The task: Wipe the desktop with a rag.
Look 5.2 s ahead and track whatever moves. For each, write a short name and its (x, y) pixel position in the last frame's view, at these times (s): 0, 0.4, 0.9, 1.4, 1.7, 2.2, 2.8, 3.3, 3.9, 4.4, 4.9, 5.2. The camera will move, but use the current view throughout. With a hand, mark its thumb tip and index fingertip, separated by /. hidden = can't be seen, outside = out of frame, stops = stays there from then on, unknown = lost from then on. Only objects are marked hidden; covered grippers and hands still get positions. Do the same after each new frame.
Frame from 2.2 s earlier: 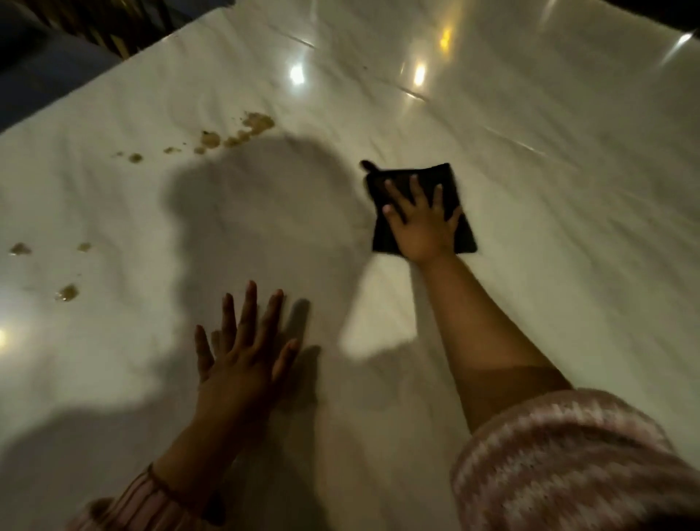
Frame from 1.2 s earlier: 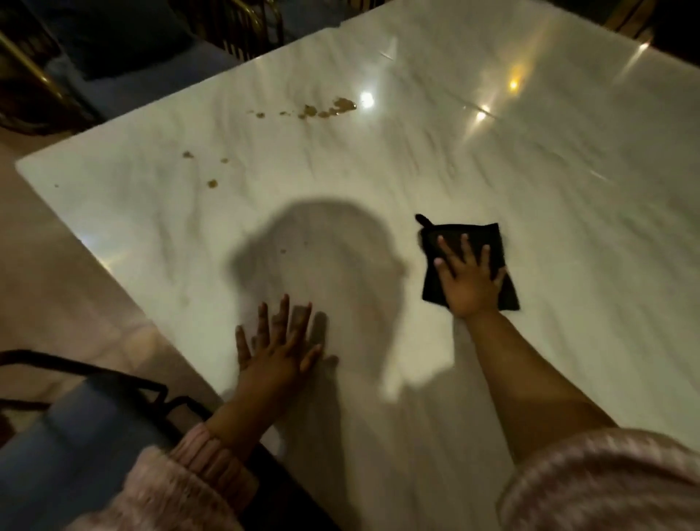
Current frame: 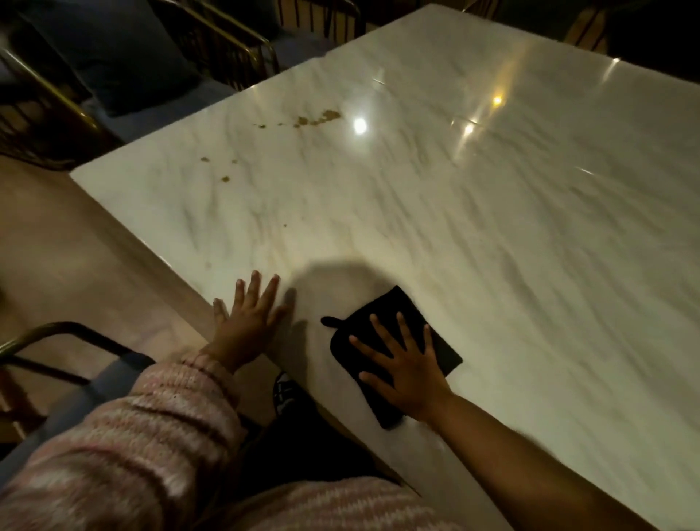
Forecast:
black square rag: (394, 350) (307, 267) (236, 180) (239, 144) (246, 132) (218, 183) (209, 184) (169, 185) (121, 161) (122, 164) (168, 129) (243, 96)
left hand: (284, 304)/(276, 273) (219, 246)/(209, 217) (169, 147)/(170, 125) (183, 111)/(188, 92) (171, 86)/(200, 82) (163, 108)/(196, 103) (167, 100)/(206, 107) (183, 132)/(206, 127) (182, 132)/(207, 130) (181, 131)/(205, 128) (205, 81)/(237, 84) (262, 53)/(291, 57)
right hand: (362, 370)/(359, 339) (280, 286)/(272, 258) (211, 190)/(212, 173) (218, 148)/(232, 132) (231, 125)/(252, 118) (214, 172)/(240, 168) (217, 169)/(238, 171) (176, 173)/(200, 178) (118, 152)/(148, 155) (125, 150)/(157, 161) (164, 121)/(188, 123) (240, 84)/(267, 95)

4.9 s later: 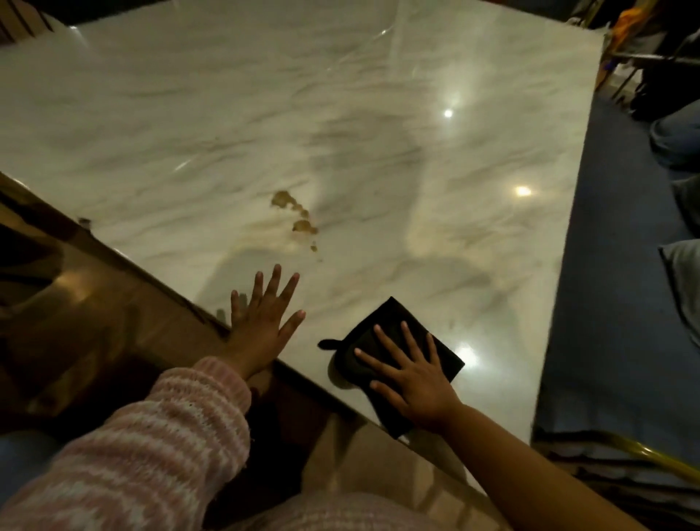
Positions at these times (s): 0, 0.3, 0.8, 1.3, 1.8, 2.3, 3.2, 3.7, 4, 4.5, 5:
black square rag: (396, 362) (301, 273) (317, 261) (316, 241) (322, 221) (308, 207) (242, 166) (320, 205) (393, 262) (402, 348) (305, 225)
left hand: (304, 313)/(295, 272) (227, 235)/(230, 203) (215, 227)/(216, 198) (205, 234)/(204, 206) (201, 231)/(204, 206) (194, 227)/(199, 202) (141, 216)/(137, 194) (183, 243)/(167, 213) (209, 266)/(197, 231) (212, 300)/(206, 259) (164, 247)/(162, 216)
right hand: (371, 384)/(357, 351) (277, 278)/(277, 255) (297, 265)/(306, 244) (295, 242)/(308, 224) (299, 218)/(313, 202) (286, 208)/(296, 190) (218, 164)/(222, 153) (298, 207)/(302, 192) (369, 256)/(378, 240) (379, 319)/(408, 312) (283, 214)/(297, 201)

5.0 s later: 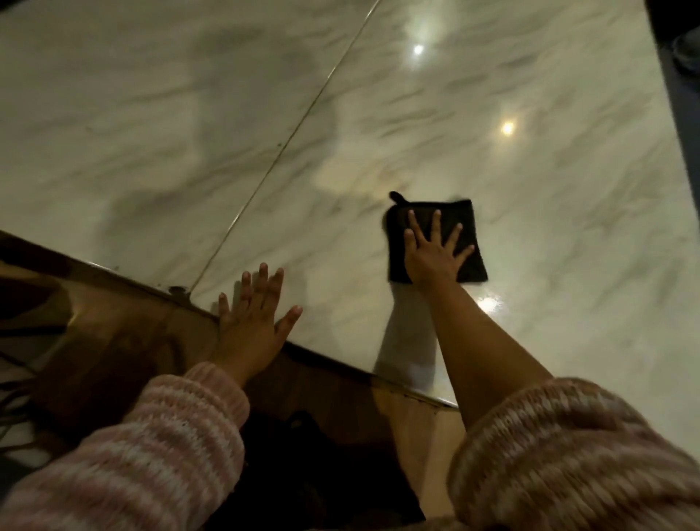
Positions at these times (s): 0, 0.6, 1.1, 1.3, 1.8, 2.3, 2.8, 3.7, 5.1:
black square rag: (434, 241) (447, 292) (566, 365) (504, 353) (496, 352) (356, 297) (162, 232) outside outside
left hand: (296, 306)/(275, 265) (342, 333)/(324, 288) (373, 364)/(350, 320) (351, 365)/(327, 320) (350, 349)/(327, 304) (239, 320)/(208, 280) (2, 250)/outside outside outside
right hand: (406, 232)/(412, 211) (427, 308)/(415, 279) (539, 352)/(557, 327) (471, 341)/(494, 314) (476, 384)/(463, 326) (321, 322)/(315, 276) (104, 254)/(112, 213) outside outside

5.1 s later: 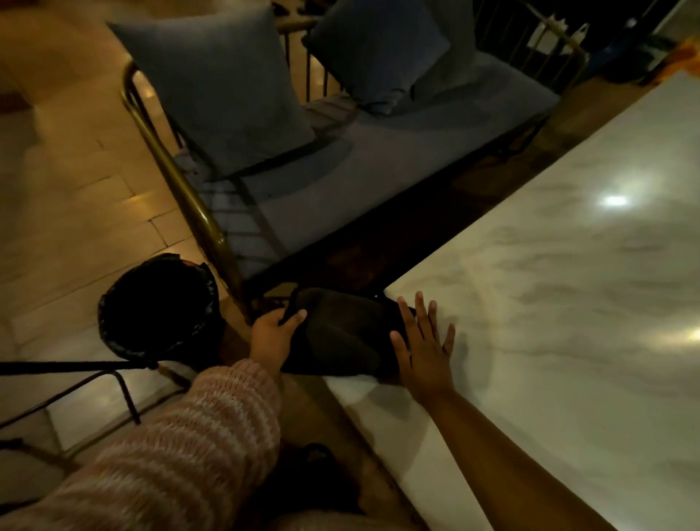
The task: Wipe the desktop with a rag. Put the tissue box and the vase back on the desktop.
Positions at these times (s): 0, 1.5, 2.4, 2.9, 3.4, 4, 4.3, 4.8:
black square rag: (345, 333) outside outside outside outside hidden hidden hidden
white tissue box with yellow lid: hidden outside outside outside outside (577, 369) (611, 268) (682, 163)
left hand: (306, 307)/(306, 315) outside outside outside outside (596, 327)/(606, 366) (612, 233)/(620, 258) (686, 129)/(689, 158)
right hand: (396, 332)/(406, 297) outside outside outside outside (572, 444)/(592, 495) (634, 298)/(646, 345) outside

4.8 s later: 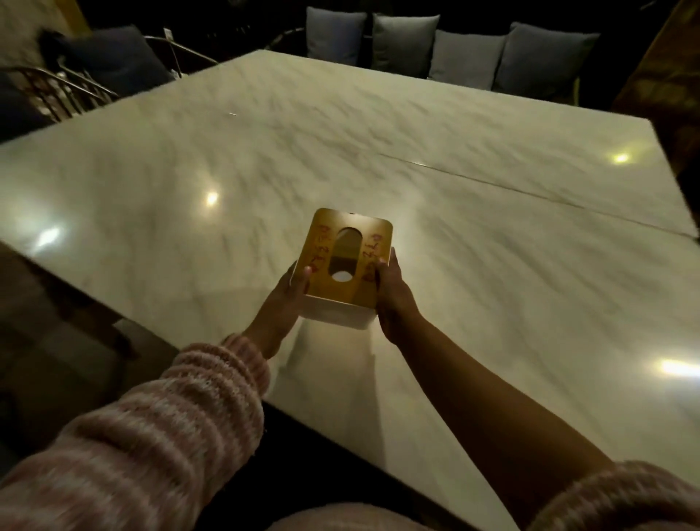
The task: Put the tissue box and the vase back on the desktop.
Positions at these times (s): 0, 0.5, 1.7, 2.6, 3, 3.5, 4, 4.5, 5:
white tissue box with yellow lid: (343, 265) (294, 190) (312, 136) (310, 128) (312, 122) stops
left hand: (313, 262)/(317, 254) (264, 184)/(272, 183) (292, 124)/(298, 129) (289, 120)/(297, 113) (290, 110)/(297, 104) (269, 96)/(273, 80) (260, 143)/(279, 122) (423, 340)/(474, 315) outside
right hand: (376, 251)/(378, 245) (321, 182)/(329, 184) (328, 136)/(337, 141) (317, 126)/(326, 118) (315, 119)/(326, 111) (305, 112)/(317, 103) (294, 168)/(319, 149) (455, 406)/(511, 394) outside

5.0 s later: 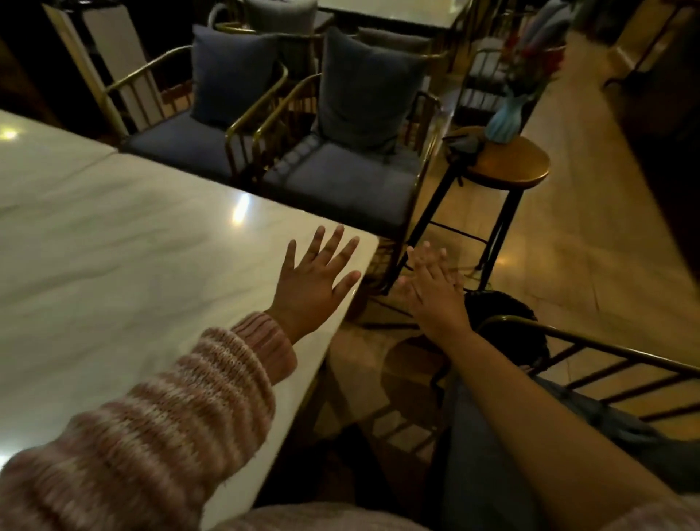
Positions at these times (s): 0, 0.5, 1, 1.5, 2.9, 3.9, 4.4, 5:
blue vase with red flowers: (507, 113) (507, 113) (507, 113) (508, 114) (393, 136) outside outside outside
left hand: (356, 270)/(354, 231) (459, 166)/(457, 146) (496, 124)/(492, 109) (485, 123)/(483, 115) (362, 154)/(336, 141) unknown
right hand: (403, 277)/(411, 245) (482, 190)/(498, 171) (515, 136)/(535, 127) (493, 113)/(517, 115) (379, 156)/(386, 132) outside unknown

